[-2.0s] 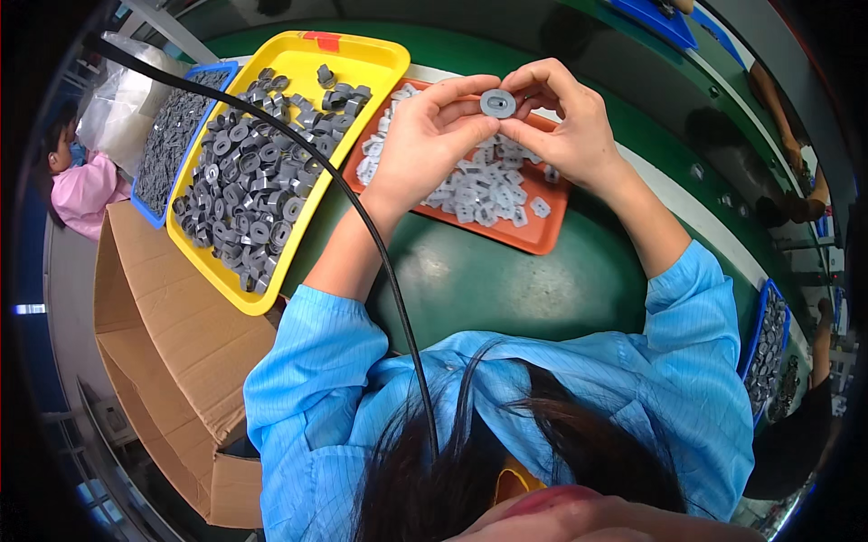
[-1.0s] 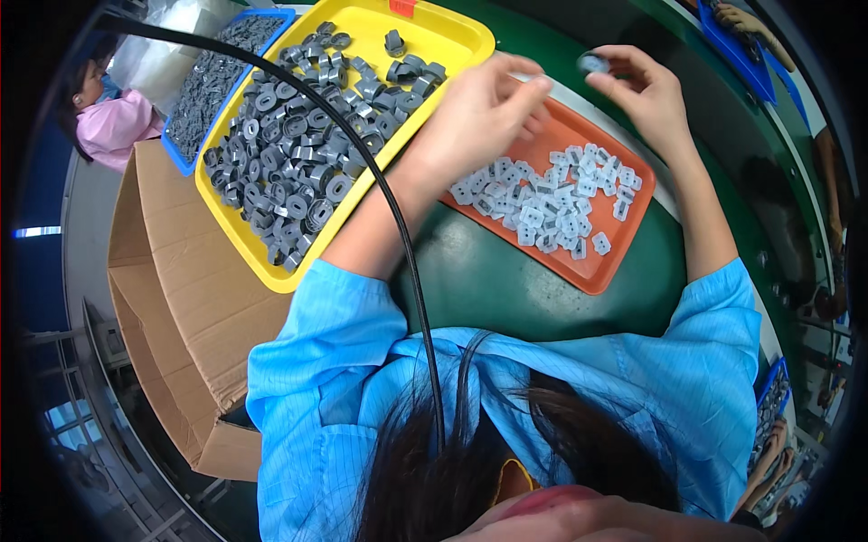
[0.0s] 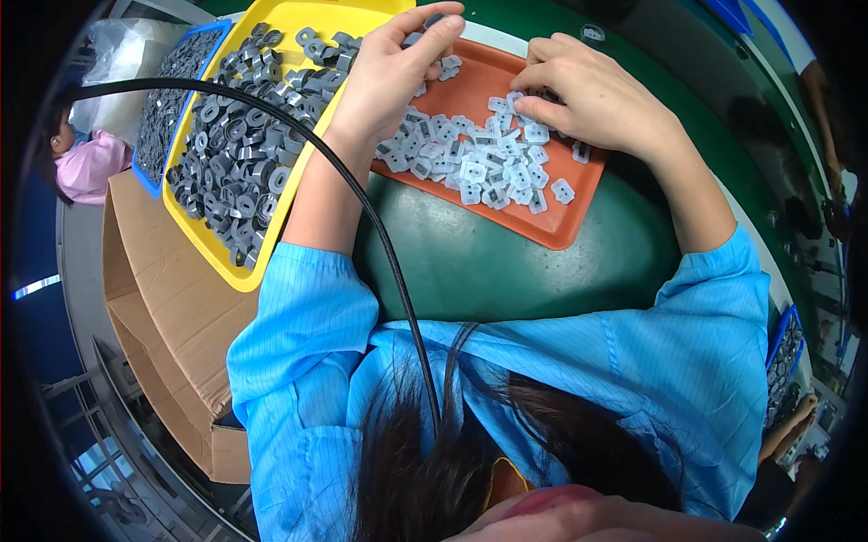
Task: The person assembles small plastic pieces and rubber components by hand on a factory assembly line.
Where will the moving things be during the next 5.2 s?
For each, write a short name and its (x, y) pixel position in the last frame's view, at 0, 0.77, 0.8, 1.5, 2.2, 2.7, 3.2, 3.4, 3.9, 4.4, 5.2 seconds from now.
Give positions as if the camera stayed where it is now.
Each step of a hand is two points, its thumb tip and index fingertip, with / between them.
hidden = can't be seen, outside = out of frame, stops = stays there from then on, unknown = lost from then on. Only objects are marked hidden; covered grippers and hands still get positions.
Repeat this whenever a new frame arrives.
grey round plastic housing: (434, 23) (438, 32) (435, 32) (454, 44) (482, 58) (522, 17) (582, 28) stops
grey round plastic housing: (412, 39) (404, 39) (409, 39) (439, 57) (450, 58) (444, 40) (429, 39) (437, 45) (465, 48) (479, 51) (480, 49)
white rubber pad: hidden (470, 79) (471, 77) (465, 40) hidden hidden hidden hidden hidden hidden hidden
white rubber pad: hidden hidden hidden hidden hidden (486, 71) (487, 72) (482, 69) (471, 44) hidden hidden
left hand: (446, 25)/(455, 13) (432, 42)/(436, 16) (437, 46)/(441, 17) (470, 60)/(463, 20) (478, 84)/(482, 41) (476, 59)/(470, 20) (447, 51)/(440, 18) (460, 65)/(453, 29) (475, 69)/(460, 32) (490, 71)/(480, 33) (479, 75)/(487, 30)
right hand: (524, 104)/(524, 90) (480, 86)/(474, 71) (480, 85)/(474, 69) (461, 46)/(468, 50) (482, 62)/(473, 51) (516, 19)/(515, 9) (494, 79)/(496, 66) (490, 76)/(492, 64) (483, 46)/(496, 40) (482, 49)/(485, 47) (486, 50)/(478, 41)

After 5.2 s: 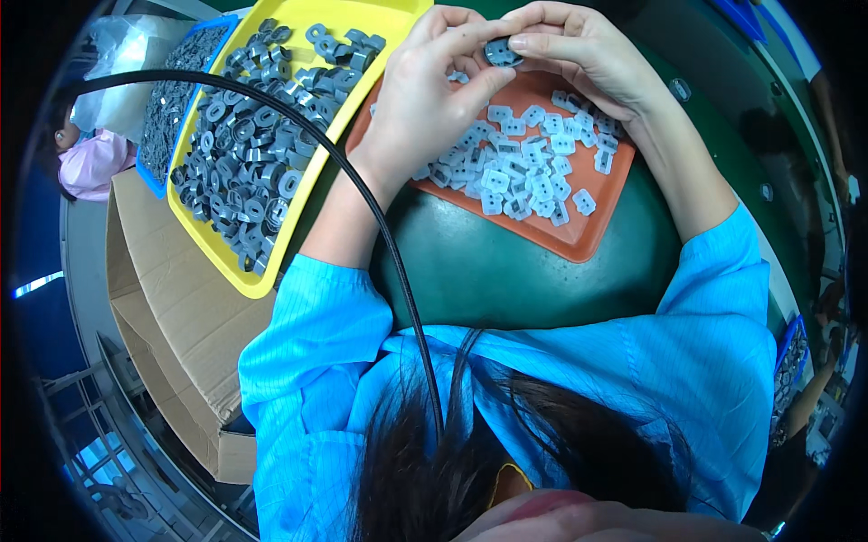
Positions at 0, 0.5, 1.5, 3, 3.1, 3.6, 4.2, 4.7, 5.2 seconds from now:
grey round plastic housing: (502, 51) (567, 20) hidden (686, 92) (686, 92) (686, 92) (686, 92) (686, 92) hidden
grey round plastic housing: hidden hidden (493, 28) (515, 47) (512, 45) (624, 81) (745, 158) stops
grey round plastic housing: hidden hidden (469, 54) (476, 54) (470, 55) (467, 40) (466, 35) (495, 46) (507, 73)
white rubber pad: hidden hidden hidden hidden hidden (500, 113) (503, 84) (503, 43) hidden
left hand: (499, 78)/(509, 31) (425, 30)/(435, 2) (493, 65)/(486, 15) (509, 73)/(504, 34) (508, 69)/(507, 26) (471, 61)/(462, 25) (475, 62)/(459, 20) (501, 59)/(470, 38) (520, 89)/(512, 52)
right hand: (507, 52)/(498, 42) (574, 21)/(571, 7) (531, 59)/(534, 55) (516, 56)/(515, 44) (518, 46)/(516, 33) (586, 18)/(594, 11) (505, 86)/(516, 84) (499, 44)/(507, 47) (523, 70)/(515, 62)

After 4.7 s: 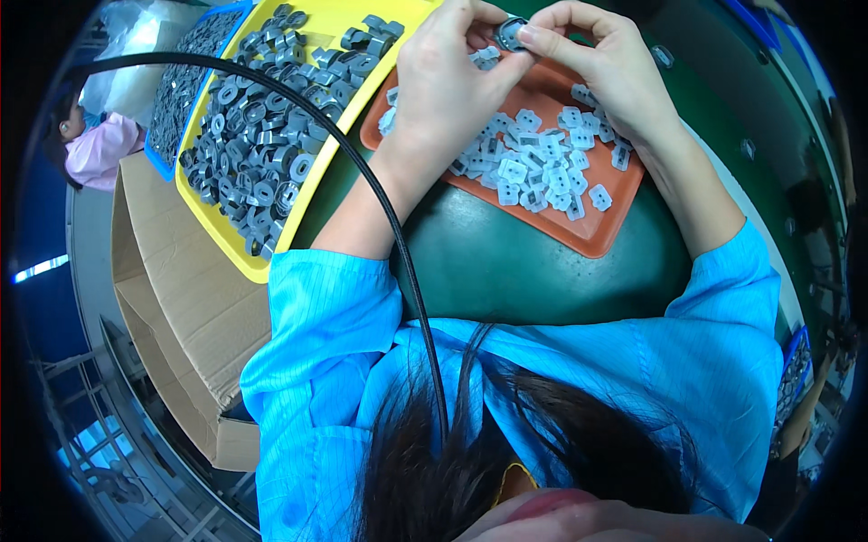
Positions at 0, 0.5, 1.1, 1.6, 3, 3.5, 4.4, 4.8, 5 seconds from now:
grey round plastic housing: (511, 34) (532, 61) (590, 19) hidden (737, 118) stops
grey round plastic housing: hidden hidden hidden (308, 24) (535, 48) (533, 29) (642, 40) stops
grey round plastic housing: hidden hidden hidden hidden (504, 64) (486, 22) (453, 25) (466, 26) (489, 35)
white rubber pad: hidden hidden hidden hidden hidden (486, 88) (486, 88) (481, 98) (506, 27)
left hand: (516, 50)/(485, 27) (535, 81)/(528, 42) (493, 23)/(496, 0) (305, 35)/(310, 12) (530, 67)/(525, 22) (481, 30)/(484, 13) (445, 17)/outside (476, 40)/(456, 9) (494, 55)/(466, 19)
right hand: (514, 34)/(522, 37) (539, 61)/(530, 53) (593, 14)/(577, 5) (587, 16)/(586, 6) (535, 46)/(533, 42) (522, 41)/(525, 26) (491, 93)/(492, 72) (490, 97)/(500, 89) (502, 35)/(511, 41)

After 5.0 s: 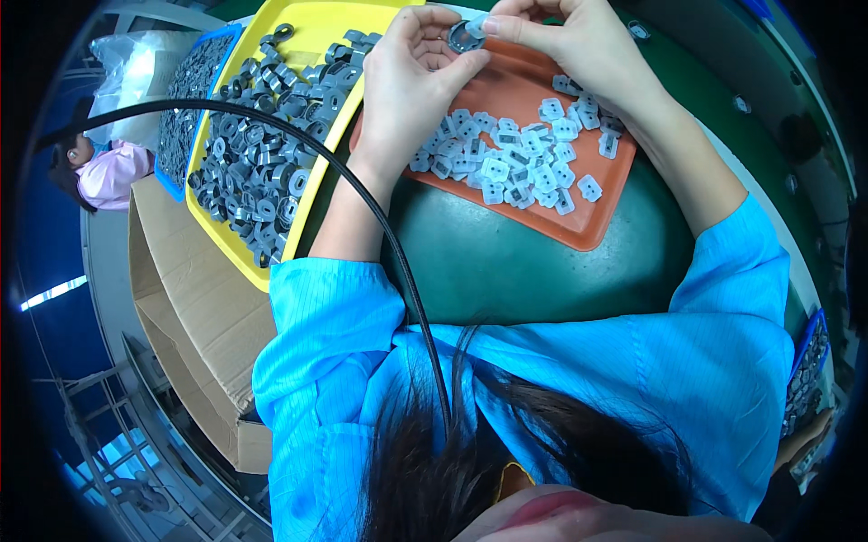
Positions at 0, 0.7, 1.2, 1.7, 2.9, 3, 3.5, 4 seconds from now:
grey round plastic housing: (465, 37) (503, 51) (540, 12) hidden (653, 46) stops
grey round plastic housing: hidden hidden hidden hidden (478, 59) (483, 61) (492, 53) (444, 36)
left hand: (474, 55)/(444, 23) (500, 73)/(496, 29) (488, 22)/outside (294, 20)/(288, 8) (498, 62)/(493, 31) (496, 64)/(490, 39) (505, 60)/(499, 27) (471, 42)/(471, 17)
right hand: (476, 35)/(487, 40) (513, 55)/(512, 48) (532, 13)/outside (549, 16)/(553, 5) (508, 36)/(506, 27) (512, 41)/(509, 39) (508, 26)/(503, 32) (504, 37)/(495, 31)

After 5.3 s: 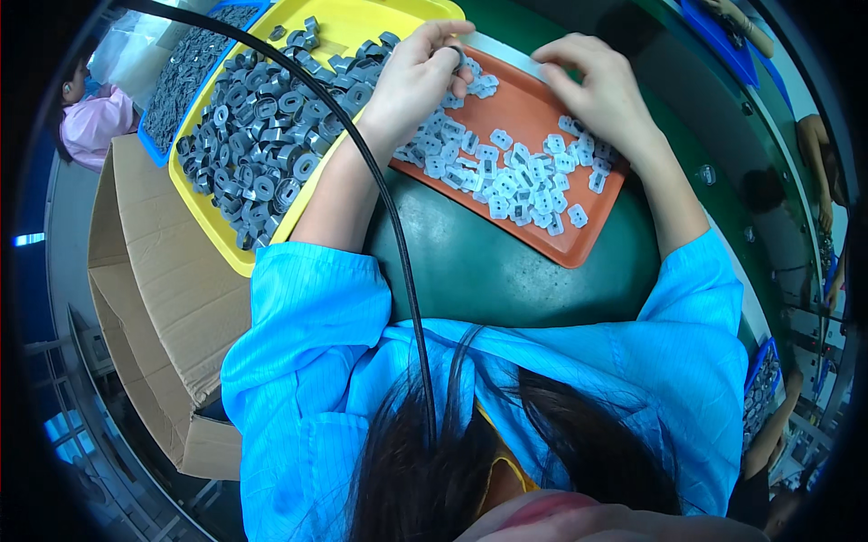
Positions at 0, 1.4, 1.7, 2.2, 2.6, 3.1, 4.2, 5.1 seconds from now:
grey round plastic housing: (452, 57) (532, 90) (523, 104) (577, 66) (634, 108) (698, 173) stops
grey round plastic housing: hidden hidden hidden hidden hidden (486, 51) (525, 84) (552, 63)
grey round plastic housing: hidden hidden hidden hidden hidden (454, 60) (500, 97) (495, 62)
left hand: (461, 56)/(472, 36) (530, 108)/(527, 68) (530, 124)/(550, 91) (494, 42)/(492, 6) (339, 23)/(320, 24) (488, 53)/(481, 34) (529, 94)/(520, 64) (497, 68)/(500, 61)
right hand: (546, 76)/(542, 64) (523, 90)/(521, 87) (534, 107)/(530, 98) (582, 60)/(573, 51) (588, 55)/(587, 37) (489, 135)/(489, 123) (525, 76)/(521, 71) (551, 49)/(545, 49)

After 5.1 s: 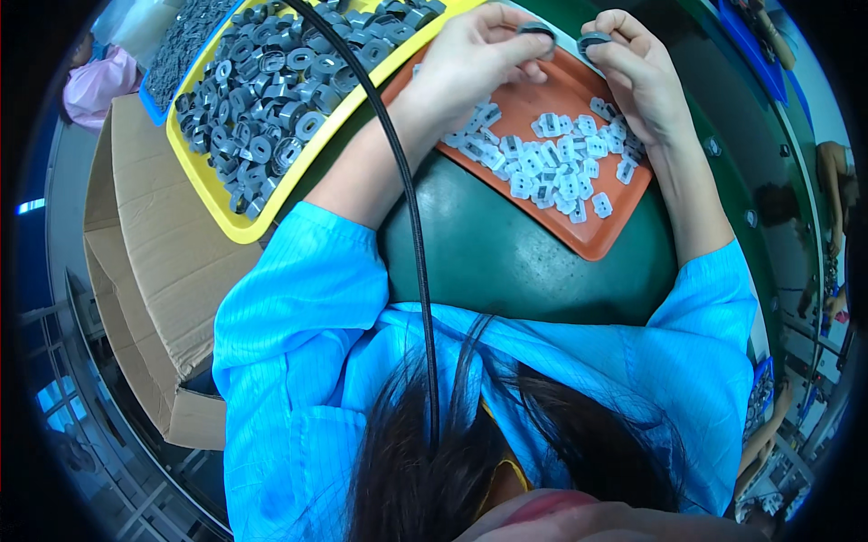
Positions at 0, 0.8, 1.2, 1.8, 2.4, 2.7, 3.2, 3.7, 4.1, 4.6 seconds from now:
grey round plastic housing: (594, 46) (717, 142) stops
grey round plastic housing: (537, 34) (535, 49) (549, 56) (562, 65) (573, 59) (611, 44) (635, 59) (658, 75) hidden hidden
grey round plastic housing: hidden hidden hidden hidden hidden hidden hidden (545, 37) (556, 42) (569, 59)
grey round plastic housing: hidden hidden hidden hidden hidden hidden hidden (515, 50) (528, 56) (543, 71)
white rubber pad: hidden (558, 124) (556, 53) hidden hidden hidden hidden hidden hidden hidden
white rubber pad: hidden hidden hidden hidden hidden (565, 120) (565, 120) (555, 115) (566, 39) hidden
left hand: (534, 42)/(538, 36) (536, 67)/(538, 44) (552, 80)/(536, 37) (564, 82)/(553, 41) (566, 81)/(592, 53) (506, 4)/outside outside (544, 63)/(546, 24) (558, 76)/(539, 38) (571, 93)/(553, 46)
right hand: (593, 33)/(586, 31) (565, 129)/(568, 123) (568, 57)/(559, 53) (567, 57)/(563, 52) (573, 68)/(568, 47) (605, 41)/(600, 26) (637, 50)/(645, 36) (559, 118)/(574, 113) (575, 50)/(578, 49) (580, 55)/(572, 50)

